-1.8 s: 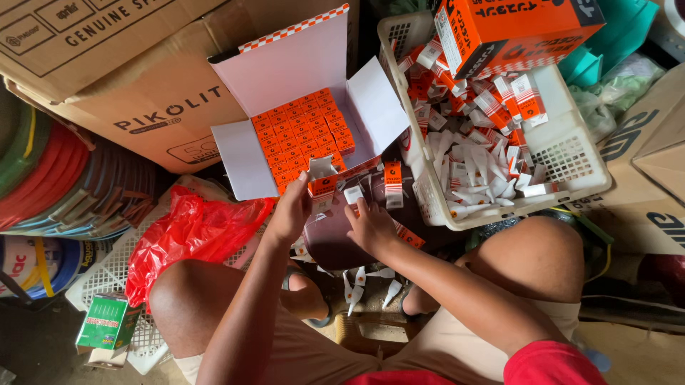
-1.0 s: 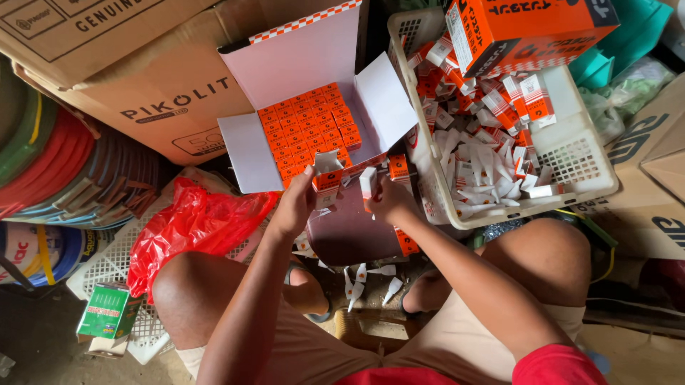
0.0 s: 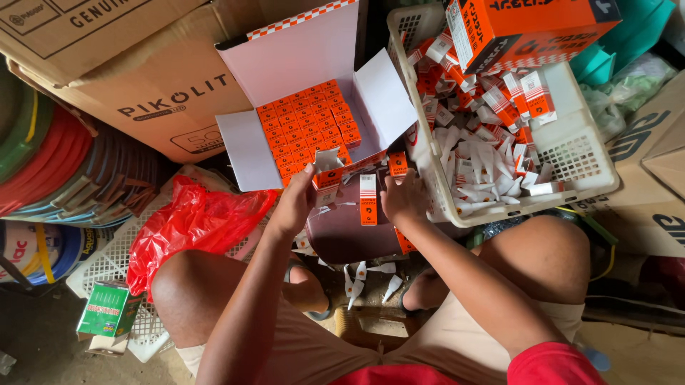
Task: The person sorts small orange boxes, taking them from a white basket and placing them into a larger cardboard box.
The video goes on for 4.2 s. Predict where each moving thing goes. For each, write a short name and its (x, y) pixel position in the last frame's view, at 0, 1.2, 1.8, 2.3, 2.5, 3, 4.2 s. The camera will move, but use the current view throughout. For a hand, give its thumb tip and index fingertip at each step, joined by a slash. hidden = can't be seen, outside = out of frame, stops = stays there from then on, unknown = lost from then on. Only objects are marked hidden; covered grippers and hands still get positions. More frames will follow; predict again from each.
small orange glue box: (327, 178) (321, 177) (324, 182) (337, 183) (350, 192) (362, 203) (356, 210)
small orange glue box: (398, 167) (347, 211) stops
thin clear nozzle tip: hidden hidden hidden (377, 154) (374, 166) (360, 180) hidden
left hand: (313, 167)/(318, 198) (306, 168)/(310, 202) (314, 164)/(335, 192) (336, 161)/(340, 206) (340, 177)/(337, 207) (352, 186)/(350, 216) (360, 195)/(380, 202)
right hand: (383, 191)/(391, 184) (396, 176)/(402, 172) (400, 176)/(399, 173) (386, 150)/(386, 145) (381, 164)/(382, 158) (372, 177)/(366, 172) (366, 198)/(356, 188)

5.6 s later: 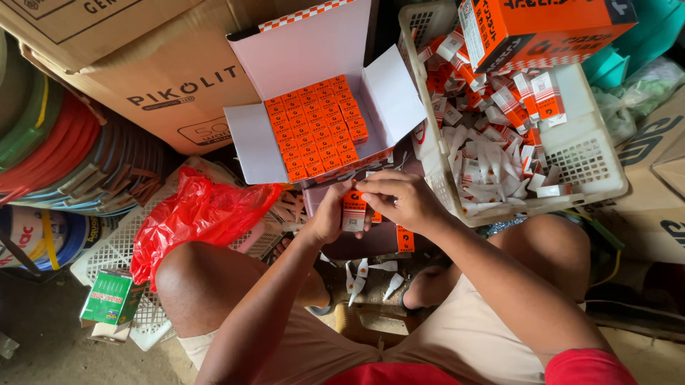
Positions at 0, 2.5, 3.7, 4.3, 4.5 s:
small orange glue box: (375, 200) (375, 200) (375, 200) (389, 198) (393, 180)
left hand: (349, 179)/(377, 198) (355, 314)/(449, 362) (368, 198)/(375, 197) (378, 207)/(382, 197) (389, 189)/(389, 174)
right hand: (364, 191)/(358, 188) (379, 141)/(370, 117) (471, 178)/(470, 172) (474, 156)/(472, 147) (480, 146)/(475, 134)

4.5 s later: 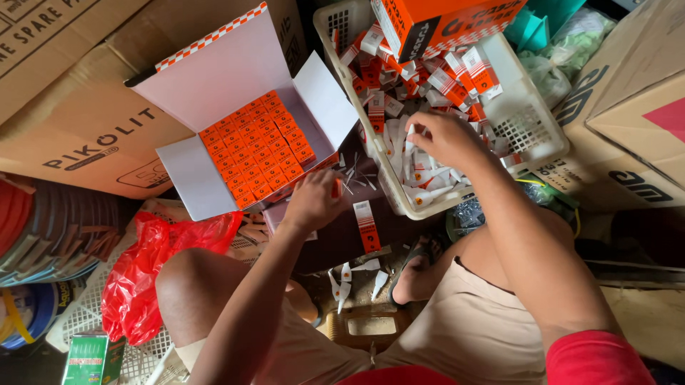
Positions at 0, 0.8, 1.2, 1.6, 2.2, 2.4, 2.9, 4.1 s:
small orange glue box: (335, 189) (283, 206) (295, 215) (299, 215) (308, 186) (308, 185) (307, 187) (304, 196)
white glue tube: (410, 139) (367, 154) (326, 193) (327, 182) (339, 160) (340, 160) (338, 169) (324, 177)
left hand: (341, 195)/(340, 180) (280, 183)/(291, 181) (290, 197)/(299, 170) (300, 207)/(298, 174) (318, 197)/(294, 170) (335, 205)/(289, 170) (335, 200)/(298, 162) (316, 207)/(306, 170)
right hand: (414, 137)/(408, 127) (366, 141)/(356, 145) (304, 205)/(303, 185) (320, 196)/(312, 190) (328, 173)/(320, 165) (327, 173)/(321, 168) (325, 180)/(321, 169) (320, 181)/(321, 170)

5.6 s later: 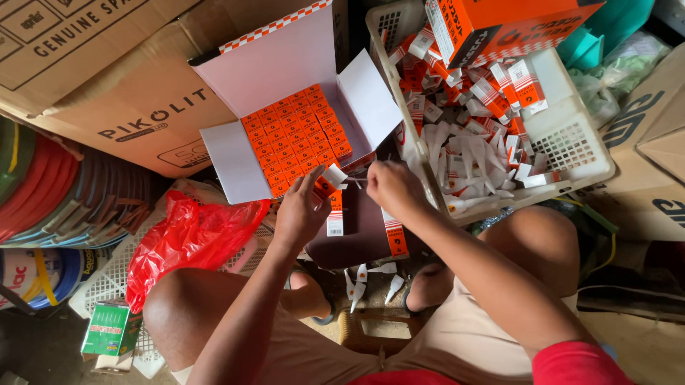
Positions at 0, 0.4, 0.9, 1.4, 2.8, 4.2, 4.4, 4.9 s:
small orange glue box: (326, 184) (344, 193) (347, 192) (349, 194) (343, 191) (338, 82) (335, 85) (345, 139)
left hand: (326, 202)/(321, 165) (342, 210)/(343, 172) (353, 209)/(345, 166) (357, 211)/(344, 173) (357, 202)/(341, 171) (334, 200)/(317, 161) (332, 206)/(316, 161) (330, 207)/(316, 162)
right hand: (373, 182)/(376, 183) (371, 182)/(375, 185) (366, 177)/(359, 176) (362, 185)/(360, 160) (352, 186)/(351, 184) (350, 89)/(345, 75) (344, 89)/(342, 74) (360, 134)/(353, 124)

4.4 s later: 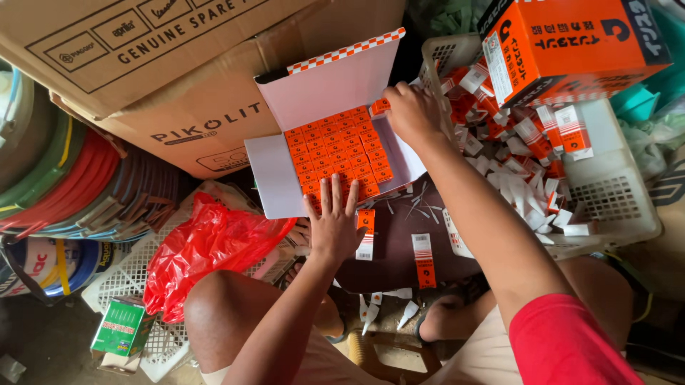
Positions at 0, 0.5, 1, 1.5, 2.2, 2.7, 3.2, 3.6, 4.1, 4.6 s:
small orange glue box: (380, 107) (393, 167) (393, 169) (387, 181) (380, 177) hidden hidden hidden hidden hidden
small orange glue box: (365, 234) (365, 234) (365, 234) (365, 234) (365, 234) (365, 234) (367, 223) (381, 223) (405, 213) (404, 213)
white glue tube: hidden hidden hidden hidden hidden hidden hidden (487, 210) (474, 189) (435, 201)
left hand: (365, 229)/(355, 182) (362, 230)/(354, 183) (360, 230)/(353, 182) (360, 231)/(353, 182) (363, 230)/(353, 182) (381, 234)/(366, 220) (372, 246)/(362, 216) (373, 248)/(373, 214) (399, 241)/(408, 220) (404, 234)/(399, 205)
right hand: (388, 112)/(389, 97) (410, 164)/(402, 153) (404, 165)/(398, 153) (395, 192)/(390, 169) (395, 206)/(386, 169) (498, 198)/(500, 189) (485, 229)/(485, 216) (488, 218)/(497, 209) (457, 197)/(465, 206) (423, 213)/(429, 206)

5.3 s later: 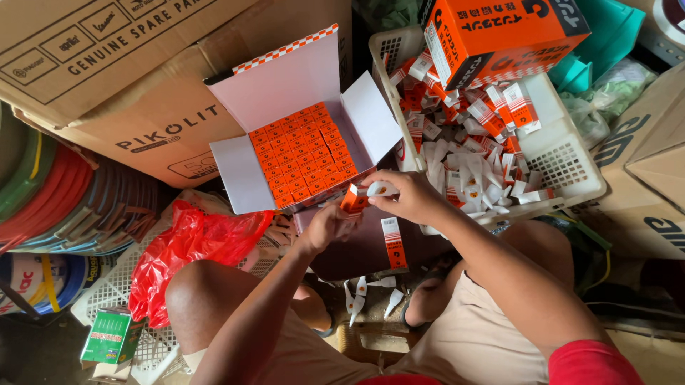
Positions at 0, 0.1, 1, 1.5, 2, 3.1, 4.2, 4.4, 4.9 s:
small orange glue box: (352, 204) (352, 206) (354, 218) (354, 217) (350, 215) (313, 195) stops
white glue tube: (382, 189) (380, 190) (370, 187) (371, 197) (364, 197) hidden hidden hidden hidden
left hand: (347, 216)/(362, 210) (349, 215)/(364, 210) (362, 188)/(359, 207) (371, 189)/(360, 209) (359, 188)/(360, 207) (313, 175)/(318, 188) (314, 166)/(311, 176) stops
right hand: (372, 200)/(366, 184) (370, 198)/(367, 184) (372, 194)/(376, 181) (373, 200)/(370, 189) (367, 200)/(361, 189) (354, 222)/(356, 218) (345, 228)/(346, 217) (351, 219)/(351, 215) (357, 221)/(354, 215)

